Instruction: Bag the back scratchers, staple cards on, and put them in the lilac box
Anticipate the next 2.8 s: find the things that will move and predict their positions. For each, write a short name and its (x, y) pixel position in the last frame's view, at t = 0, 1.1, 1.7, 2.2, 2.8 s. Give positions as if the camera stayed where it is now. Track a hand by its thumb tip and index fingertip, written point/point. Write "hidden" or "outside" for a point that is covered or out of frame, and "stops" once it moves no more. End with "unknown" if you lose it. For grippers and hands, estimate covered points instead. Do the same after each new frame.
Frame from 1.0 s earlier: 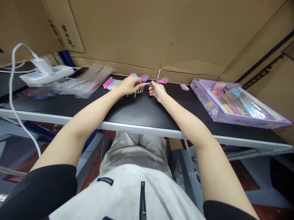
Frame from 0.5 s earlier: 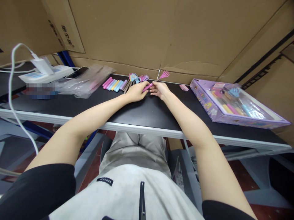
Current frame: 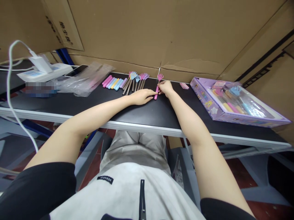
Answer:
pink telescopic back scratcher: (158, 86) (158, 88) (158, 85) (159, 72) (152, 75)
left hand: (151, 98)/(158, 95) (154, 95)/(155, 96) (157, 89)/(154, 92) (147, 80)/(147, 80) (143, 81)/(140, 82)
right hand: (158, 85)/(156, 87) (161, 90)/(158, 90) (162, 83)/(159, 86) (167, 62)/(160, 66) (160, 68)/(153, 73)

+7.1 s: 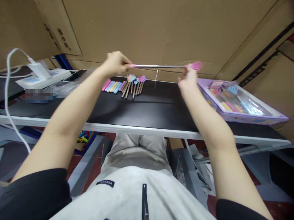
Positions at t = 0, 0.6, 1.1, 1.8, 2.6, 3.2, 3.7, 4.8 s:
pink telescopic back scratcher: (158, 67) (163, 73) (167, 91) (167, 91) stops
clear plastic bag: hidden hidden hidden hidden (96, 78) (113, 42) (126, 71) (137, 75)
left hand: (137, 67)/(135, 70) (158, 82)/(158, 84) (166, 92)/(164, 96) (98, 64)/(91, 60) (100, 72)/(87, 71) (113, 51)/(108, 39) (127, 64)/(127, 63) (134, 79)/(136, 63)
right hand: (191, 70)/(186, 69) (173, 58)/(167, 66) (166, 89)/(165, 91) (165, 90)/(167, 88) (168, 88)/(169, 88) (155, 82)/(154, 74) (135, 99)/(130, 82) (156, 77)/(156, 77)

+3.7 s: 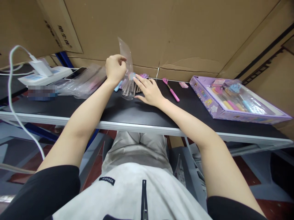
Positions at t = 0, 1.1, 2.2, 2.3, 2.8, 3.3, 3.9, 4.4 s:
clear plastic bag: (127, 68) (138, 72) (136, 75) (136, 75) (136, 75) (135, 75) (125, 75) (123, 77)
left hand: (128, 61)/(128, 60) (135, 77)/(136, 61) (130, 74)/(139, 69) (130, 74)/(139, 68) (121, 67)/(124, 66) (121, 70)/(119, 64) (142, 84)/(149, 73) (140, 81)/(142, 81)
right hand: (135, 96)/(131, 79) (157, 74)/(157, 74) (155, 82)/(155, 81) (155, 83)/(154, 82) (157, 82)/(156, 80) (157, 82)/(157, 81) (148, 83)/(148, 82) (146, 84)/(149, 87)

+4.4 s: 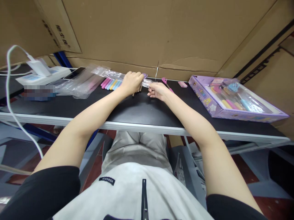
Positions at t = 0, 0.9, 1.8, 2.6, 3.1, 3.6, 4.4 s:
pink telescopic back scratcher: (170, 88) (170, 88) (170, 89) (164, 79) (154, 81) (148, 83) (135, 83)
clear plastic bag: (122, 76) (121, 77) (109, 76) (103, 78) (109, 79) (116, 82) (126, 82)
left hand: (139, 80)/(142, 81) (142, 88)/(144, 78) (125, 83)/(127, 82) (119, 84)/(122, 82) (123, 85)/(127, 84) (130, 87)/(131, 86) (137, 85)/(140, 84)
right hand: (146, 84)/(148, 86) (140, 81)/(150, 88) (165, 89)/(170, 87) (172, 83)/(176, 82) (165, 83)/(167, 81) (160, 85)/(161, 82) (140, 85)/(144, 86)

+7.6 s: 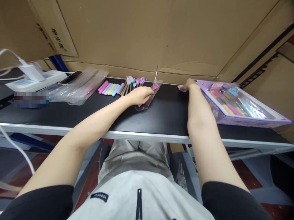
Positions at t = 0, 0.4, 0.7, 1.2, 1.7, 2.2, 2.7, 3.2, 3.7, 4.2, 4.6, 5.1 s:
pink telescopic back scratcher: (149, 95) (149, 95) (149, 95) (149, 94) (149, 95) (150, 96) (151, 87) (143, 90) (135, 94) (135, 95) (129, 95) (128, 95)
clear plastic bag: (149, 95) (150, 96) (150, 95) (150, 95) (150, 96) (150, 96) (151, 88) (144, 90) (136, 94) (136, 95) (131, 96) (130, 96)
small pink header card: (182, 87) (182, 88) (184, 83) (186, 73) (183, 75) (169, 85) (171, 84) (173, 83) (167, 85) (164, 86) (163, 86) (160, 87)
left hand: (148, 95)/(153, 96) (148, 96)/(153, 96) (148, 96)/(153, 96) (148, 95)/(153, 96) (148, 97)/(146, 95) (148, 97)/(147, 93) (145, 91)/(144, 85) (139, 91)/(138, 86) (128, 97)/(130, 93) (154, 94)/(152, 86) (161, 96)/(157, 86) (159, 94)/(158, 87)

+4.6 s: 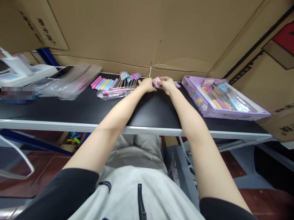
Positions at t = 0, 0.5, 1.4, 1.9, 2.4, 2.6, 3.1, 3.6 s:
pink telescopic back scratcher: (124, 90) (123, 91) (123, 92) (127, 92) (126, 92) (131, 92) (131, 74) (124, 72)
clear plastic bag: (126, 91) (125, 91) (125, 92) (128, 92) (127, 92) (132, 92) (132, 72) (122, 69)
small pink header card: (157, 81) (154, 82) (154, 83) (154, 82) (154, 83) (154, 84) (145, 42) (98, 44)
left hand: (155, 91)/(152, 81) (153, 90)/(152, 83) (154, 90)/(153, 84) (152, 89)/(150, 81) (152, 89)/(151, 84) (145, 90)/(145, 88) (135, 70)/(134, 65) (122, 63)/(115, 58)
right hand: (157, 84)/(159, 79) (156, 83)/(157, 83) (154, 83)/(156, 83) (156, 79)/(158, 80) (157, 85)/(157, 84) (157, 84)/(157, 83) (157, 67)/(158, 64) (134, 86)/(139, 86)

